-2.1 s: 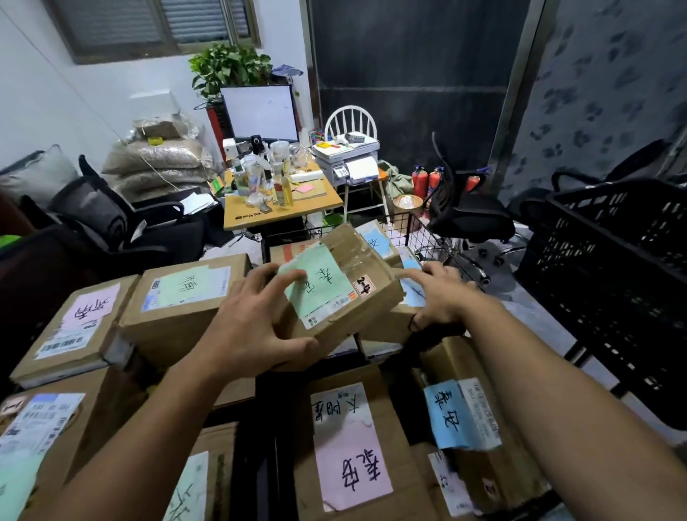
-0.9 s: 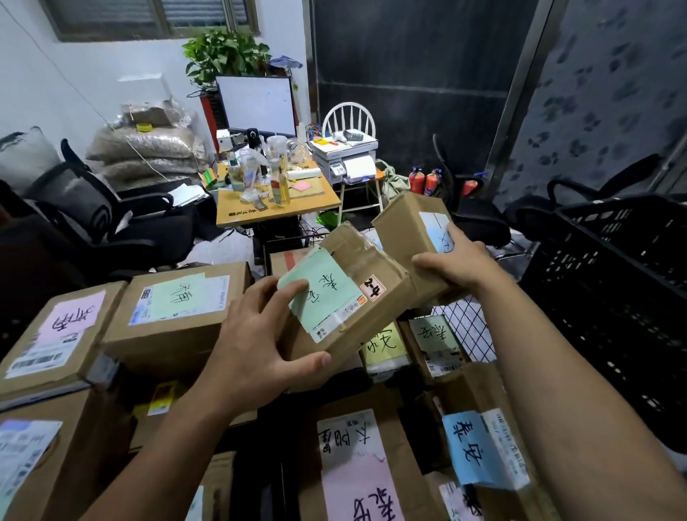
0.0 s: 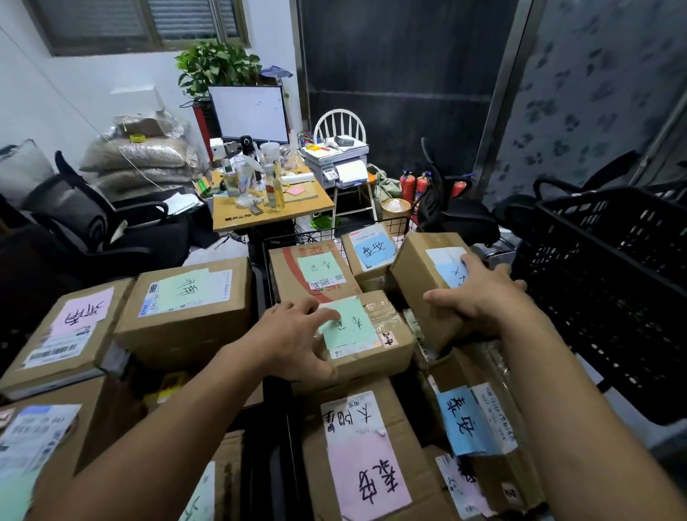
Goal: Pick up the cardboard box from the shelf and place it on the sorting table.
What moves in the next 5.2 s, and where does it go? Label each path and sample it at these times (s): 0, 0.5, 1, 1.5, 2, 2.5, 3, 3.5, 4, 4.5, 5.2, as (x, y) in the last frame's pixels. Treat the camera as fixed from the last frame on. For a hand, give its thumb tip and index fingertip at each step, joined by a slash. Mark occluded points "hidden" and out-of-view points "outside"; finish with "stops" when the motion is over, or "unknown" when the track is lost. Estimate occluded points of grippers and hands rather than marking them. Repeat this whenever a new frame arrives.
small cardboard box with pale blue note: (440, 285) (414, 300) (423, 303) stops
left hand: (338, 371)/(340, 311) (340, 374)/(341, 310) (348, 364)/(339, 296) (413, 451)/(427, 377) unknown
right hand: (424, 296)/(463, 257) (402, 305)/(427, 288) (421, 305)/(446, 274) (504, 471)/(534, 429) unknown

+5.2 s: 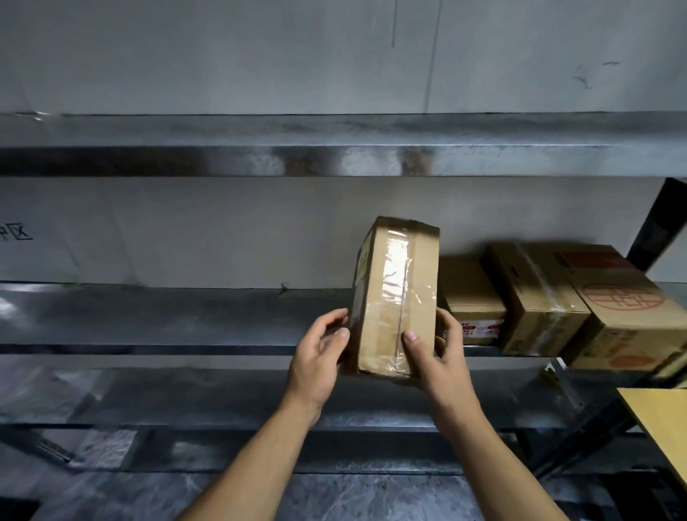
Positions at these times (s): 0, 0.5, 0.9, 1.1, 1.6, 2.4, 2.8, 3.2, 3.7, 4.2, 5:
Algn cardboard box with yellow note: (395, 300) (363, 306) (326, 315) (274, 312) outside outside outside outside outside outside hidden
left hand: (344, 332)/(347, 312) (336, 348)/(314, 313) (294, 362)/(269, 323) (236, 365)/(209, 328) outside unknown
right hand: (406, 333)/(428, 305) (416, 340)/(412, 311) (344, 346)/(366, 304) (280, 345)/(312, 298) outside/(25, 320) outside outside outside outside outside outside

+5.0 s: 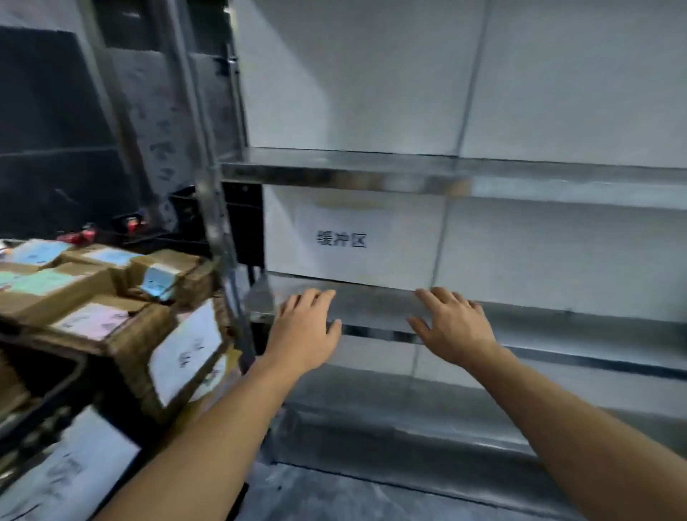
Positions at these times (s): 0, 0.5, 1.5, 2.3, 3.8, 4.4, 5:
small cardboard box with pink note and red-white tape: outside outside outside outside outside (620, 344) (514, 395)
left hand: (338, 315)/(331, 285) (619, 347)/(609, 313) outside outside outside (680, 374)/(654, 343) (541, 451)/(514, 421)
right hand: (409, 315)/(417, 294) outside outside outside outside (673, 348)/(670, 331) (583, 424)/(538, 363)

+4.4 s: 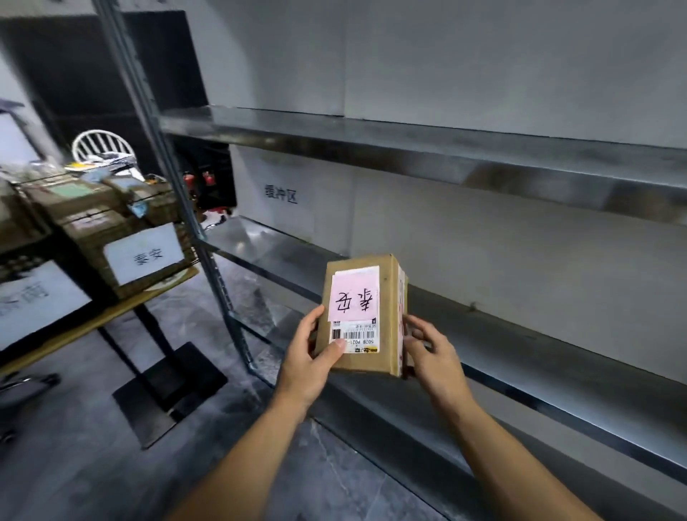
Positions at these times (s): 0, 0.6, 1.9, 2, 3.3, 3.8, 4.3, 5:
small cardboard box with pink note and red-white tape: (364, 315) (200, 311) (115, 185) (104, 176) (35, 163) (38, 171) (12, 169) (12, 169)
left hand: (346, 342)/(330, 306) (181, 350)/(151, 316) (52, 231)/(31, 214) (40, 221)/(20, 205) outside outside outside (33, 209)/(36, 197)
right hand: (407, 331)/(401, 312) (193, 334)/(224, 293) (118, 187)/(135, 172) (107, 180)/(125, 166) (35, 158)/(53, 155) (37, 159)/(52, 158) outside/(8, 183) (80, 207)/(97, 194)

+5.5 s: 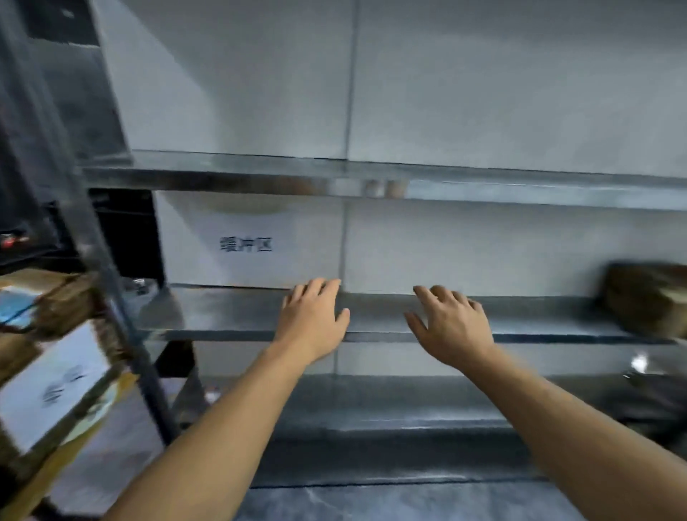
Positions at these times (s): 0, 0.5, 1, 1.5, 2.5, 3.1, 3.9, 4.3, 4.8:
cardboard box with flower drawing and pink note: (644, 299) (644, 299) (644, 299) (644, 299) (640, 306) (601, 294) (520, 323) (457, 338) (363, 339)
left hand: (346, 305)/(336, 278) (574, 329)/(566, 302) (685, 307)/(682, 288) outside outside (669, 287)/(629, 279) (569, 347)/(550, 332) (532, 367)/(495, 352) (429, 357)/(397, 345)
right hand: (405, 312)/(416, 290) (642, 359)/(661, 338) outside outside outside outside/(681, 274) (627, 327)/(599, 315) (539, 337)/(525, 320) (434, 315)/(414, 309)

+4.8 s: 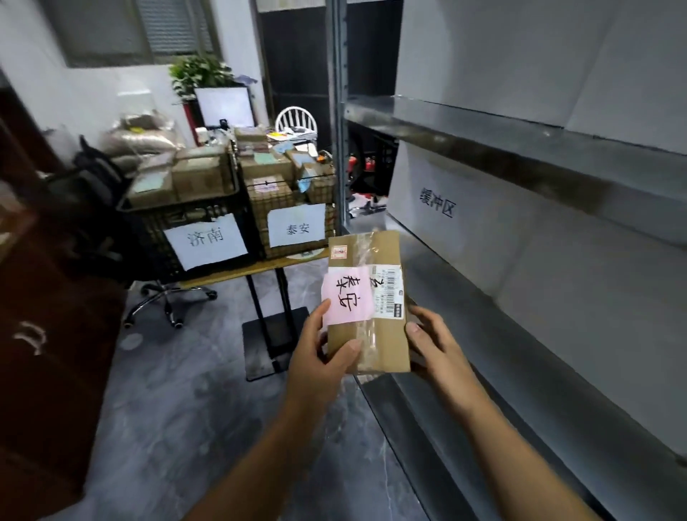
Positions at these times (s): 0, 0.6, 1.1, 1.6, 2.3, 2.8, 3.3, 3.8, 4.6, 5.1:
cardboard box with flower drawing and pink note: (367, 302) (302, 266) (270, 194) (265, 130) (288, 120) (290, 120) (285, 131) (280, 128) stops
left hand: (355, 344)/(331, 301) (297, 296)/(271, 267) (245, 208)/(240, 190) (219, 166)/(214, 151) (237, 140)/(231, 130) (239, 130)/(234, 120) (237, 131)/(232, 122) (235, 129)/(231, 120) (224, 128)/(221, 117) (247, 147)/(251, 134)
right hand: (401, 322)/(402, 306) (305, 279)/(325, 252) (273, 194)/(287, 184) (263, 137)/(274, 121) (288, 113)/(297, 107) (283, 122)/(285, 110) (274, 128)/(279, 122) (267, 131)/(269, 127) (265, 124)/(273, 120) (276, 151)/(289, 148)

